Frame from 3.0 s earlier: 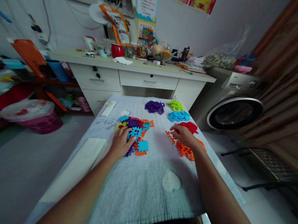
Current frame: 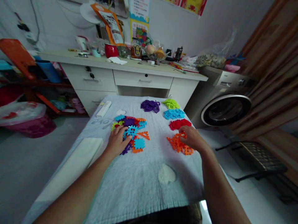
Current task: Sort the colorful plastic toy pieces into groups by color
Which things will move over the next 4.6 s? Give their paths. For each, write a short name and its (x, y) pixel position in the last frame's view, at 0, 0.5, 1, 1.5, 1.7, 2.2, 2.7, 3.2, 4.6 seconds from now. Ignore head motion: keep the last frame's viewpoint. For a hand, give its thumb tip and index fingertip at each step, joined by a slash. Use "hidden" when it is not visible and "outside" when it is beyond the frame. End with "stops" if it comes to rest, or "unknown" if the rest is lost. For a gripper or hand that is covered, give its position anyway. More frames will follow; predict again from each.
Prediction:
small orange plastic piece: (183, 135) (189, 137) hidden hidden hidden hidden hidden hidden hidden
orange triangular piece: (144, 135) (144, 135) (144, 135) (144, 136) (147, 136) (152, 137) (157, 140) (183, 139) hidden
left hand: (130, 135)/(129, 129) (130, 135)/(128, 128) (130, 135)/(129, 129) (134, 138)/(130, 128) (134, 140)/(130, 128) (133, 140)/(131, 128) (134, 140)/(130, 128) (134, 139)/(131, 128) (136, 150)/(132, 129)
right hand: (182, 137)/(179, 135) (191, 140)/(185, 137) (157, 140)/(153, 137) (145, 139)/(143, 136) (149, 137)/(147, 138) (151, 141)/(152, 135) (160, 143)/(157, 139) (185, 142)/(179, 137) (139, 151)/(138, 139)

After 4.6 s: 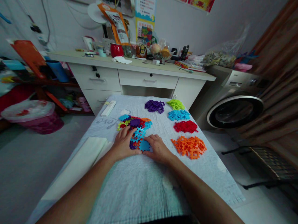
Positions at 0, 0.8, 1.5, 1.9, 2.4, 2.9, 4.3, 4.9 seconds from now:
solid blue square piece: (145, 146) (168, 118) (182, 112) hidden hidden hidden hidden hidden
orange square frame piece: (142, 149) (142, 149) (142, 149) (142, 149) (146, 143) (150, 138) (185, 142) hidden
left hand: (139, 151)/(136, 130) (139, 150)/(136, 130) (139, 150)/(136, 130) (140, 146)/(136, 129) (137, 140)/(134, 129) (137, 142)/(133, 128) (138, 142)/(137, 131) (134, 147)/(128, 134)
right hand: (143, 153)/(142, 140) (166, 122)/(166, 115) (178, 110)/(181, 110) (157, 132)/(156, 127) (146, 148)/(144, 145) (149, 141)/(152, 132) (181, 143)/(181, 135) (138, 144)/(137, 131)

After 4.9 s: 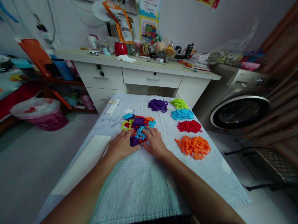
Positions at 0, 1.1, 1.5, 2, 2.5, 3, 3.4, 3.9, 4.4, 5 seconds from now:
blue square frame piece: (142, 134) (155, 133) (159, 129) (185, 110) (185, 110) hidden hidden hidden hidden hidden
blue perforated square piece: (144, 130) (144, 130) (144, 130) (144, 130) (144, 130) (146, 131) (146, 130) (149, 131) (158, 125) (184, 108)
purple square frame piece: (134, 141) (138, 137) (138, 137) (138, 138) (138, 138) (136, 135) (135, 133) (139, 131) (142, 132) (146, 137)
left hand: (139, 146)/(133, 133) (142, 144)/(142, 130) (138, 142)/(142, 131) (140, 141)/(143, 134) (132, 144)/(142, 133) (132, 138)/(138, 134) (135, 134)/(136, 131) (135, 133)/(134, 125) (140, 138)/(139, 130) (142, 143)/(142, 132)
right hand: (142, 143)/(142, 130) (151, 137)/(155, 130) (158, 134)/(160, 126) (184, 111)/(188, 108) (182, 108)/(185, 107) (147, 140)/(145, 130) (145, 138)/(146, 126) (145, 136)/(148, 128) (158, 128)/(159, 121) (183, 110)/(187, 108)

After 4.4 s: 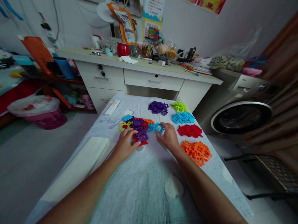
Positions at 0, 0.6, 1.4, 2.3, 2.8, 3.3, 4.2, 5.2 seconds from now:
blue perforated square piece: (158, 129) (185, 112) hidden hidden hidden hidden hidden hidden
purple openwork piece: hidden (145, 140) (146, 139) (150, 140) (154, 132) (157, 127) (152, 104) hidden
purple square frame piece: (141, 136) (145, 140) (146, 136) stops
left hand: (139, 141)/(138, 133) (141, 146)/(141, 136) (139, 141)/(140, 132) (133, 135)/(133, 129) (127, 126)/(127, 123) (128, 122)/(129, 118) (126, 118)/(127, 116) (124, 117)/(126, 116)
right hand: (158, 132)/(159, 124) (184, 113)/(188, 112) (145, 149)/(144, 135) (145, 146)/(147, 134) (151, 137)/(154, 129) (154, 131)/(159, 126) (153, 108)/(152, 103) (139, 129)/(138, 122)

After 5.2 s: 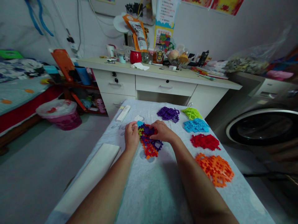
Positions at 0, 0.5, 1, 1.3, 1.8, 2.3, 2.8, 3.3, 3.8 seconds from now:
solid purple square piece: (149, 131) (152, 127) (158, 127) (158, 129) (165, 112) (164, 111) hidden hidden hidden
orange perforated square piece: (160, 129) (160, 129) (160, 129) (160, 129) (160, 129) (160, 129) (159, 129) (167, 134) (211, 155)
left hand: (135, 125)/(137, 123) (134, 125)/(136, 123) (135, 125)/(137, 123) (135, 125)/(137, 123) (136, 125)/(137, 124) (136, 125)/(137, 123) (136, 125)/(137, 124) (140, 127)/(140, 125) (143, 130)/(143, 127)
right hand: (151, 138)/(149, 130) (157, 126)/(154, 127) (158, 129)/(159, 126) (158, 133)/(159, 127) (165, 114)/(168, 108) (164, 112)/(166, 108) (161, 133)/(156, 127) (165, 140)/(166, 129) (209, 161)/(202, 147)

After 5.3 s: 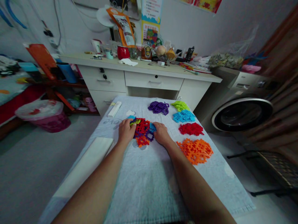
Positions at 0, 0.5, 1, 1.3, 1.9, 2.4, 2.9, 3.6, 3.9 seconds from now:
blue ring-shaped piece: (153, 128) (158, 127) (159, 127) (170, 116) (183, 111) (181, 112) hidden hidden hidden
right hand: (156, 132)/(152, 124) (161, 127)/(161, 121) (158, 130)/(161, 123) (169, 119)/(171, 112) (182, 112)/(185, 109) (178, 111)/(179, 109) (149, 128)/(146, 121) (155, 122)/(151, 123) (156, 126)/(155, 121)

